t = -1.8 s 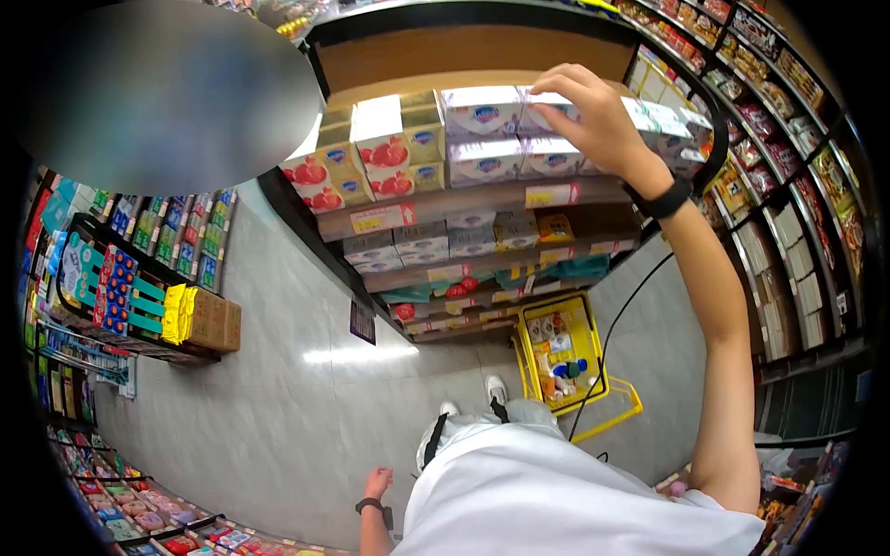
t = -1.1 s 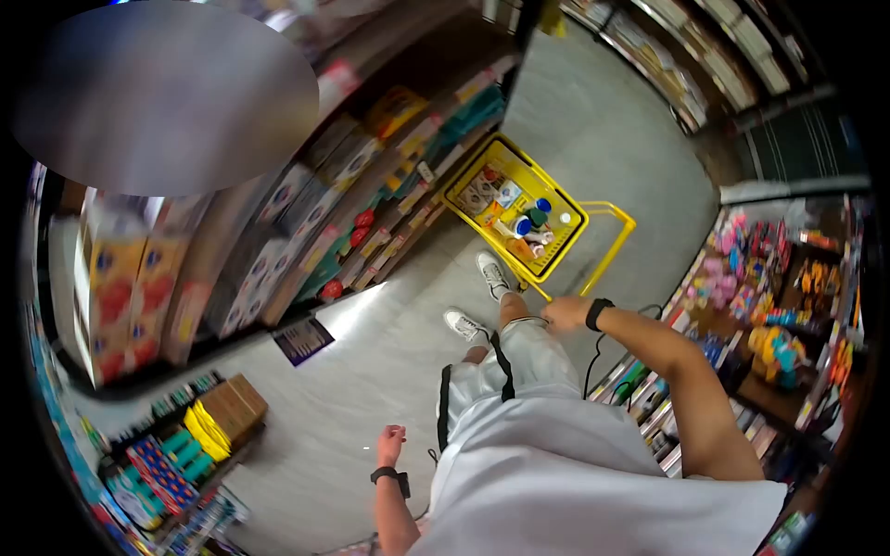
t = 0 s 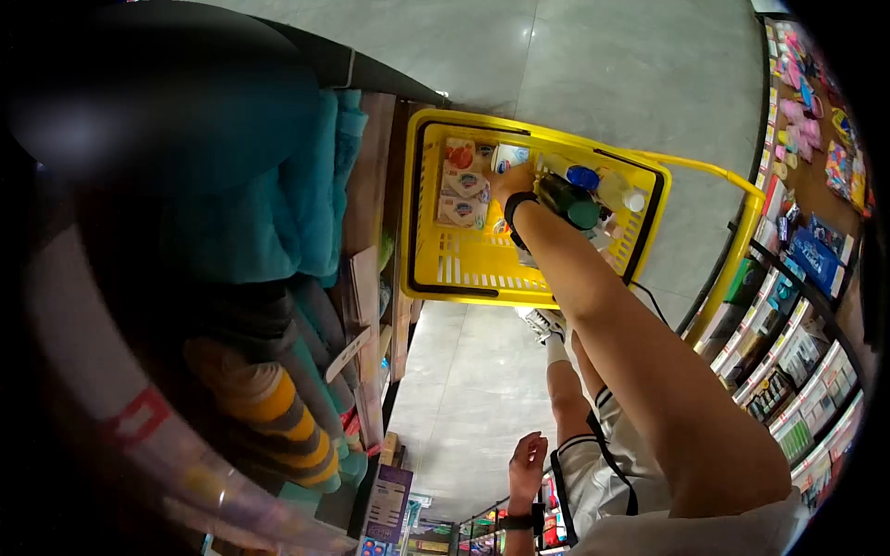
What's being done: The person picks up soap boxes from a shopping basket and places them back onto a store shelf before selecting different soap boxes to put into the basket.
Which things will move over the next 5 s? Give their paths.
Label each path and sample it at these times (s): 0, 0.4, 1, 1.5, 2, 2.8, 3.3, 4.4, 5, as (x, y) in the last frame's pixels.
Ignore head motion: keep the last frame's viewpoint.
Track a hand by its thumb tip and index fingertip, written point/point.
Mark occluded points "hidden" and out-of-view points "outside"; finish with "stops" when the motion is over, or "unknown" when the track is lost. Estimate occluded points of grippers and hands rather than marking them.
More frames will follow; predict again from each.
white and blue soap box: (510, 157) (512, 159) (480, 402) (539, 433) (520, 458) (526, 501) (573, 495) outside outside
yellow soap packet: (499, 222) (499, 222) (499, 222) (498, 223) (480, 285) outside outside outside outside
left hand: (542, 438)/(537, 429) (529, 414)/(524, 404) (486, 397)/(473, 386) (550, 437)/(531, 438) (532, 463)/(515, 459) (533, 503)/(524, 501) (578, 499)/(570, 498) outside outside
right hand: (484, 164)/(522, 162) (491, 168)/(524, 164) (487, 329)/(494, 314) (500, 204)/(502, 202) (484, 283)/(497, 273) outside outside/(183, 543) outside outside

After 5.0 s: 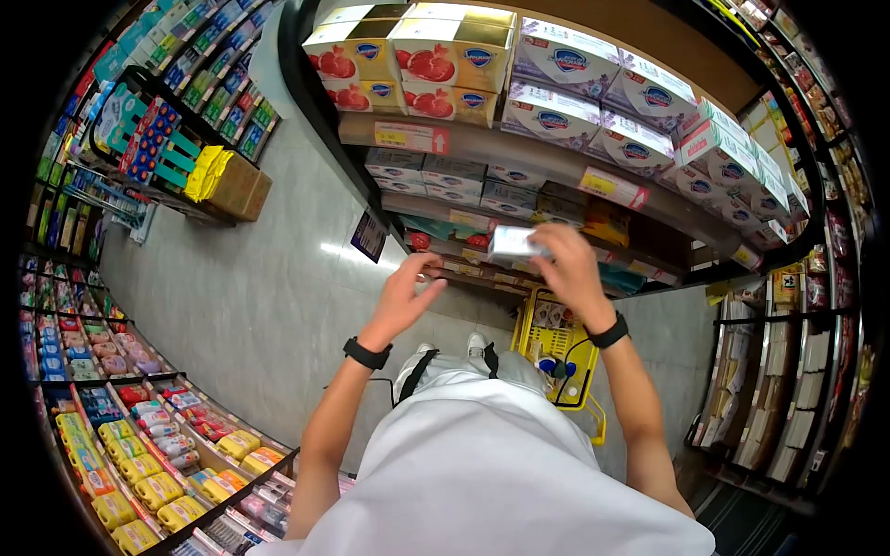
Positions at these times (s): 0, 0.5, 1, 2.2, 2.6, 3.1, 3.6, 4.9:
white and blue soap box: (516, 242) (535, 197) (524, 191) (518, 185) hidden hidden hidden hidden
left hand: (444, 283)/(439, 255) (358, 387)/(352, 380) (366, 401)/(365, 402) (348, 413)/(349, 414) (327, 402)/(328, 403) (347, 440)/(348, 441) (345, 435)/(347, 435) (350, 430)/(352, 431)
right hand: (537, 255)/(538, 236) (549, 207)/(559, 189) (536, 204)/(547, 191) (516, 205)/(543, 170) (429, 204)/(447, 179) (374, 171)/(368, 148) stops

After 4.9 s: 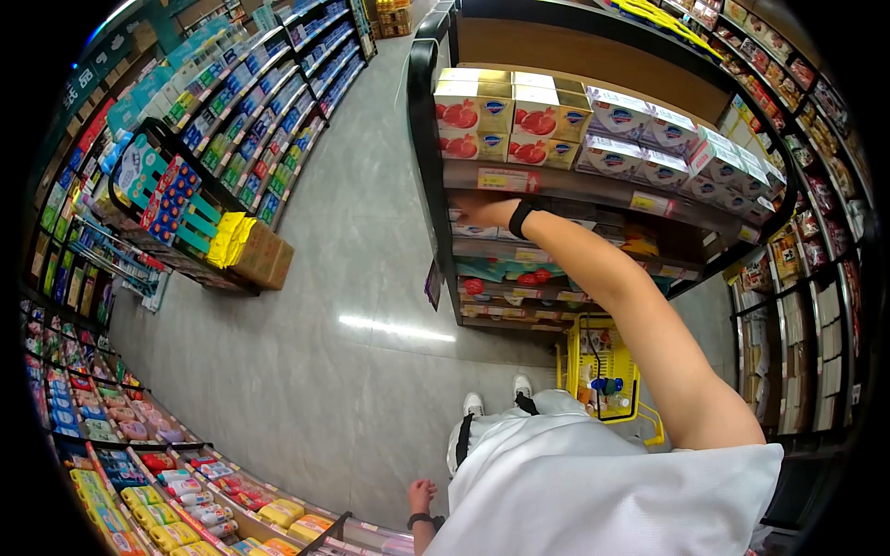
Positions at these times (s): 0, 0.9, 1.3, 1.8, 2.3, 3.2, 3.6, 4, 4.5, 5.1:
left hand: (427, 476)/(428, 477) (414, 454)/(416, 454) (431, 465)/(432, 466) (429, 459)/(430, 460) (428, 463)/(429, 463) (406, 447)/(406, 449) (445, 372)/(442, 373) (485, 369)/(486, 373) (548, 360)/(546, 358) (540, 373)/(539, 370)
right hand: (461, 217)/(452, 197) (543, 226)/(545, 198) (542, 224)/(544, 192) (541, 227)/(547, 201) (504, 222)/(504, 182) (563, 408)/(571, 401) (582, 433)/(585, 430) (592, 379)/(591, 381) (611, 345)/(612, 357) (602, 345)/(601, 348)

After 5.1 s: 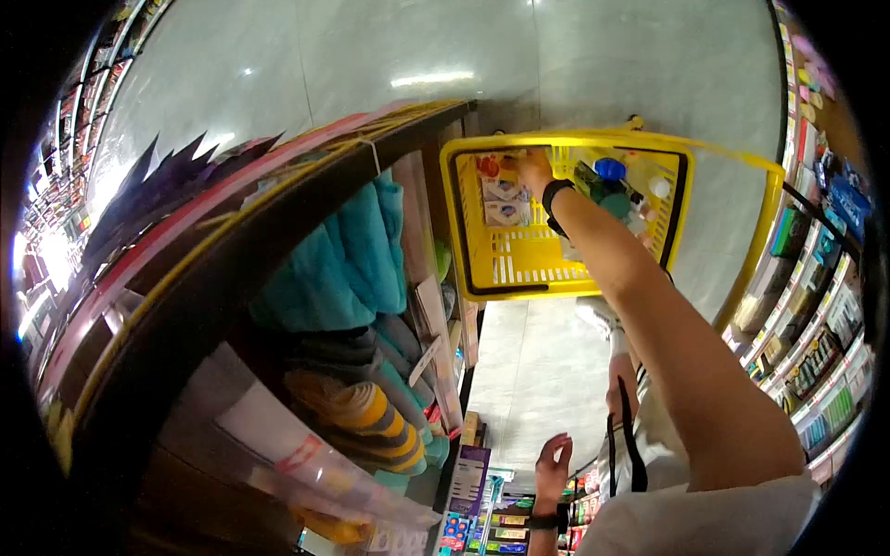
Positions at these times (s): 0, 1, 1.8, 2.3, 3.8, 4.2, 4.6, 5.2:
red and gold pomegranate soap box: (495, 167) (581, 434) (581, 443) (562, 458) (598, 480) (597, 463) (582, 473) outside
lavender soap box: (502, 190) (502, 190) (522, 209) (626, 341) outside outside outside outside
left hand: (568, 442)/(565, 433) (582, 445)/(564, 437) (582, 453)/(563, 444) (567, 466)/(545, 460) (598, 479)/(592, 477) (595, 463)/(587, 461) (578, 473)/(571, 472) outside
right hand: (508, 149)/(511, 138) (507, 172)/(514, 174) (521, 213)/(534, 195) (622, 338)/(621, 326) outside outside outside outside

